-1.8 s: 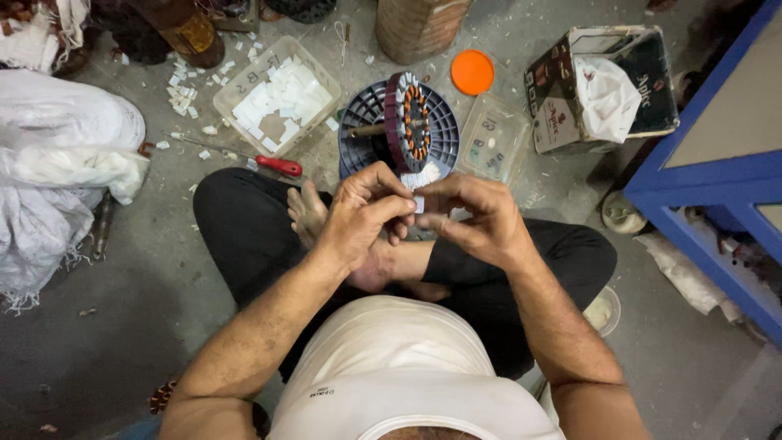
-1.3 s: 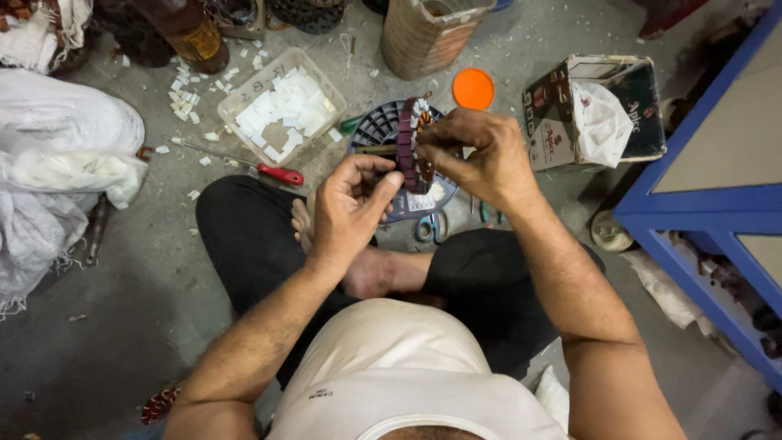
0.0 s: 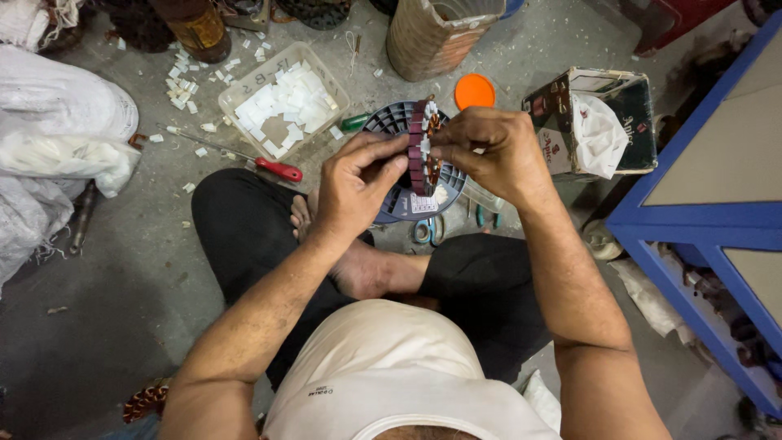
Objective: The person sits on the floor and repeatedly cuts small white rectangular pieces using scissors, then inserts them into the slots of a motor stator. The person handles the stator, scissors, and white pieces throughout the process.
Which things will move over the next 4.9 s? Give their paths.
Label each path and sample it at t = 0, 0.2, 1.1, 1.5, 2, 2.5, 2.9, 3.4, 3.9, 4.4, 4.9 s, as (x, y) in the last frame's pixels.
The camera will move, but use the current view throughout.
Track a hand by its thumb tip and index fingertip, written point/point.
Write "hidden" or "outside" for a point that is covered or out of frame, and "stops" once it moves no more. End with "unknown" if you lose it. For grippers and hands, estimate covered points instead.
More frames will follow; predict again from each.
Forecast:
blue-handled scissors: (430, 226) (430, 226) (430, 226) (430, 226) (430, 226) (430, 226) (430, 226) (430, 226) (437, 215) (480, 200) (484, 251)
small white insulation piece: hidden hidden hidden hidden hidden hidden hidden hidden hidden (377, 181) (456, 205)
left hand: (405, 160)/(405, 137) (406, 157)/(404, 138) (404, 156)/(402, 144) (397, 163)/(398, 149) (408, 214)/(397, 100) (389, 198)/(394, 85) (304, 122)/(299, 105) (297, 129)/(292, 113) (286, 98)/(285, 91) (378, 189)/(378, 171) (451, 211)/(457, 192)
right hand: (435, 150)/(438, 137) (433, 153)/(435, 141) (429, 159)/(430, 144) (427, 163)/(425, 136) (456, 192)/(456, 185) (413, 229)/(429, 208) (413, 228)/(429, 203) (415, 230)/(430, 200) (418, 222)/(432, 193) (451, 222)/(467, 187) (454, 310)/(460, 238)

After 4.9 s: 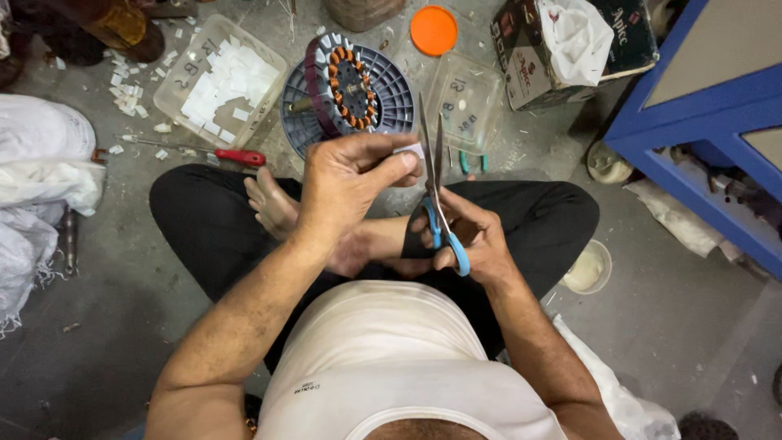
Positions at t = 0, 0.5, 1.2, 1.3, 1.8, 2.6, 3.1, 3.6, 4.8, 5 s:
blue-handled scissors: (435, 193) (430, 197) (429, 194) (429, 194) (426, 190) (420, 180) (403, 186) stops
maroon motor stator with copper coils: (342, 88) (342, 88) (342, 88) (342, 88) (342, 88) (342, 88) (342, 88) (342, 88) (356, 92) (359, 91)
small white insulation piece: (412, 152) (414, 154) (414, 152) (414, 152) (409, 151) (392, 165) (393, 165) (383, 171) (363, 76) (368, 80)
left hand: (407, 159)/(410, 137) (414, 161)/(415, 142) (414, 158)/(414, 143) (414, 158)/(414, 143) (412, 157)/(412, 143) (381, 173)/(380, 162) (379, 167)/(381, 157) (376, 175)/(370, 170) (350, 116)/(345, 97) (340, 107)/(337, 83)
right hand: (441, 266)/(438, 189) (436, 267)/(430, 189) (428, 262)/(431, 188) (428, 262)/(432, 188) (425, 261)/(431, 189) (418, 173)/(409, 145) (411, 169)/(411, 157) (391, 186)/(390, 162) (372, 89)/(361, 64) (382, 88)/(377, 63)

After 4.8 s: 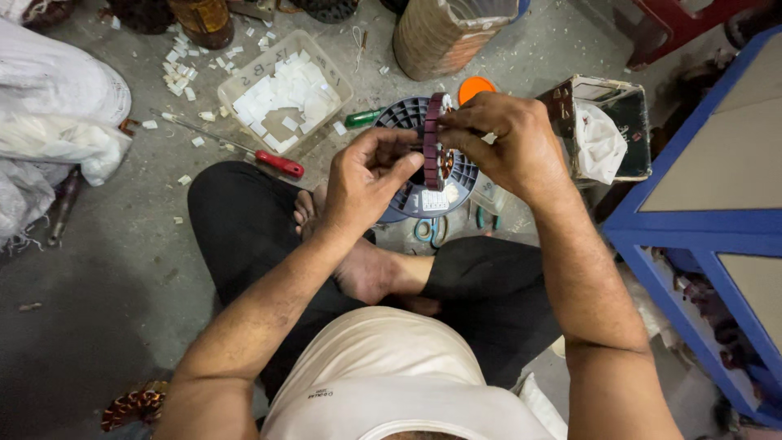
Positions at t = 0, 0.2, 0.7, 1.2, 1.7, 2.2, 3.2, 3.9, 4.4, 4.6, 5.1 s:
left hand: (417, 158)/(415, 140) (412, 149)/(414, 127) (421, 147)/(424, 132) (422, 149)/(422, 138) (423, 150)/(421, 138) (408, 149)/(411, 138) (390, 202)/(398, 77) (287, 120)/(285, 108) (297, 108)/(294, 101) (299, 108)/(293, 91) (290, 90)/(284, 84)
right hand: (448, 142)/(446, 119) (456, 144)/(458, 122) (444, 144)/(452, 133) (446, 142)/(449, 126) (445, 155)/(450, 137) (445, 156)/(440, 127) (407, 224)/(426, 205) (407, 225)/(423, 208) (407, 226)/(424, 206) (408, 228)/(425, 206) (413, 222)/(432, 190)

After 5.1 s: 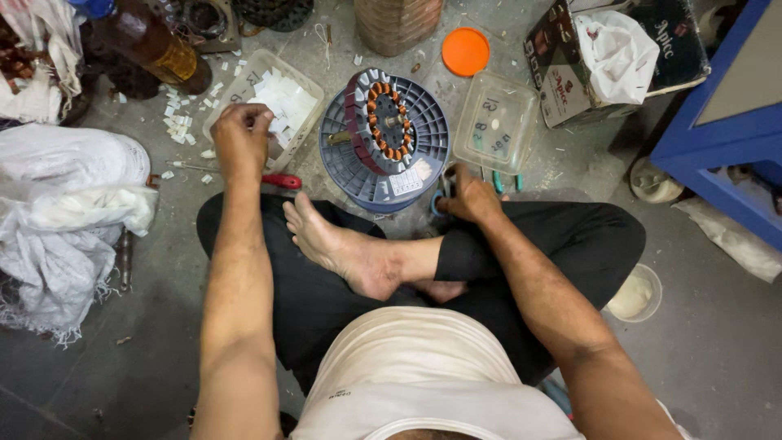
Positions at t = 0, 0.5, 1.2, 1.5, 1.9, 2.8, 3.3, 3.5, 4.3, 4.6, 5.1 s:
blue-handled scissors: (444, 192) (447, 190) (450, 195) (452, 189) (462, 168) (466, 230) (464, 228) (465, 227) (462, 223) (470, 203) (439, 197)
small white insulation piece: hidden hidden hidden hidden (330, 149) (452, 191) (455, 191) (455, 191) (450, 189) (448, 187) (415, 180)
left hand: (274, 108)/(268, 104) (294, 134)/(287, 103) (285, 109)/(273, 98) (274, 96)/(266, 90) (331, 162)/(323, 142) (452, 196)/(451, 179) (452, 195)/(452, 181) (452, 196)/(451, 182) (447, 195)/(448, 180) (443, 192)/(445, 178) (404, 188)/(403, 176)
right hand: (437, 201)/(451, 163) (444, 196)/(449, 158) (449, 199)/(454, 158) (448, 197)/(458, 157) (461, 191)/(473, 153) (462, 305)/(462, 216) (456, 301)/(461, 214) (457, 299)/(464, 217) (455, 293)/(463, 218) (448, 252)/(471, 186) (438, 201)/(441, 183)

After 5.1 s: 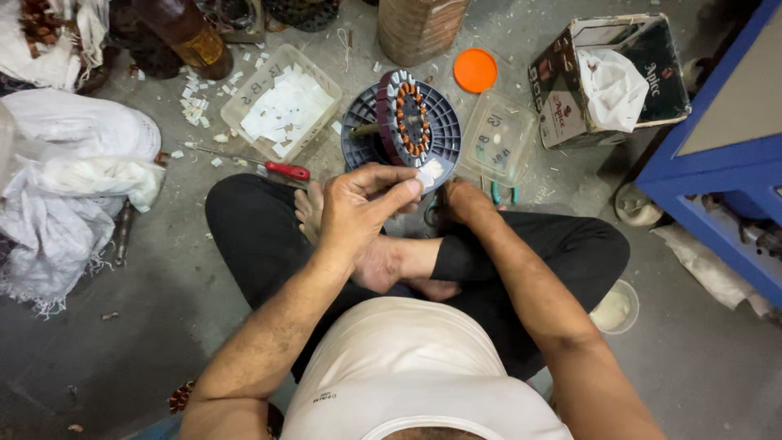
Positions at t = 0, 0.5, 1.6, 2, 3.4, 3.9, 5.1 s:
left hand: (413, 187)/(413, 175) (406, 181)/(409, 171) (395, 169)/(384, 144) (402, 163)/(393, 131) (406, 163)/(398, 126) (396, 148)/(395, 136) (405, 148)/(397, 133)
right hand: (435, 209)/(439, 192) (436, 182)/(436, 169) (410, 144)/(416, 131) (409, 142)/(405, 124) (417, 138)/(416, 122) (421, 137)/(420, 122) (427, 143)/(419, 125)

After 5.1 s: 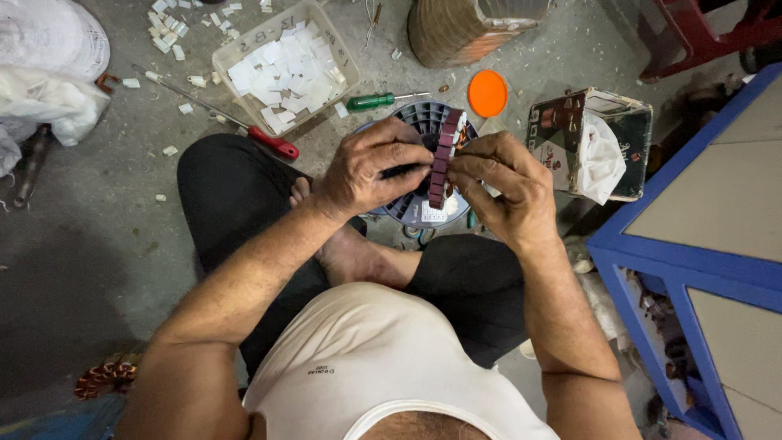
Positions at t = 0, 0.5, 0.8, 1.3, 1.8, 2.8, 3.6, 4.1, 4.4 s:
blue-handled scissors: (422, 231) (422, 231) (422, 231) (422, 231) (432, 225) (542, 249) (550, 276) (544, 274) (538, 271)
small white insulation piece: hidden hidden hidden hidden hidden (456, 209) (487, 206) (483, 204) (481, 203)
left hand: (427, 172)/(427, 158) (417, 163)/(419, 151) (303, 75)/(302, 60) (290, 98)/(286, 78) (290, 75)/(292, 66) (453, 211)/(458, 191) (481, 209)/(481, 197) unknown
right hand: (454, 177)/(455, 160) (452, 178)/(455, 157) (479, 190)/(483, 182) (404, 205)/(416, 195) (405, 212)/(428, 183) (467, 272)/(476, 211) (442, 302)/(466, 227) stops

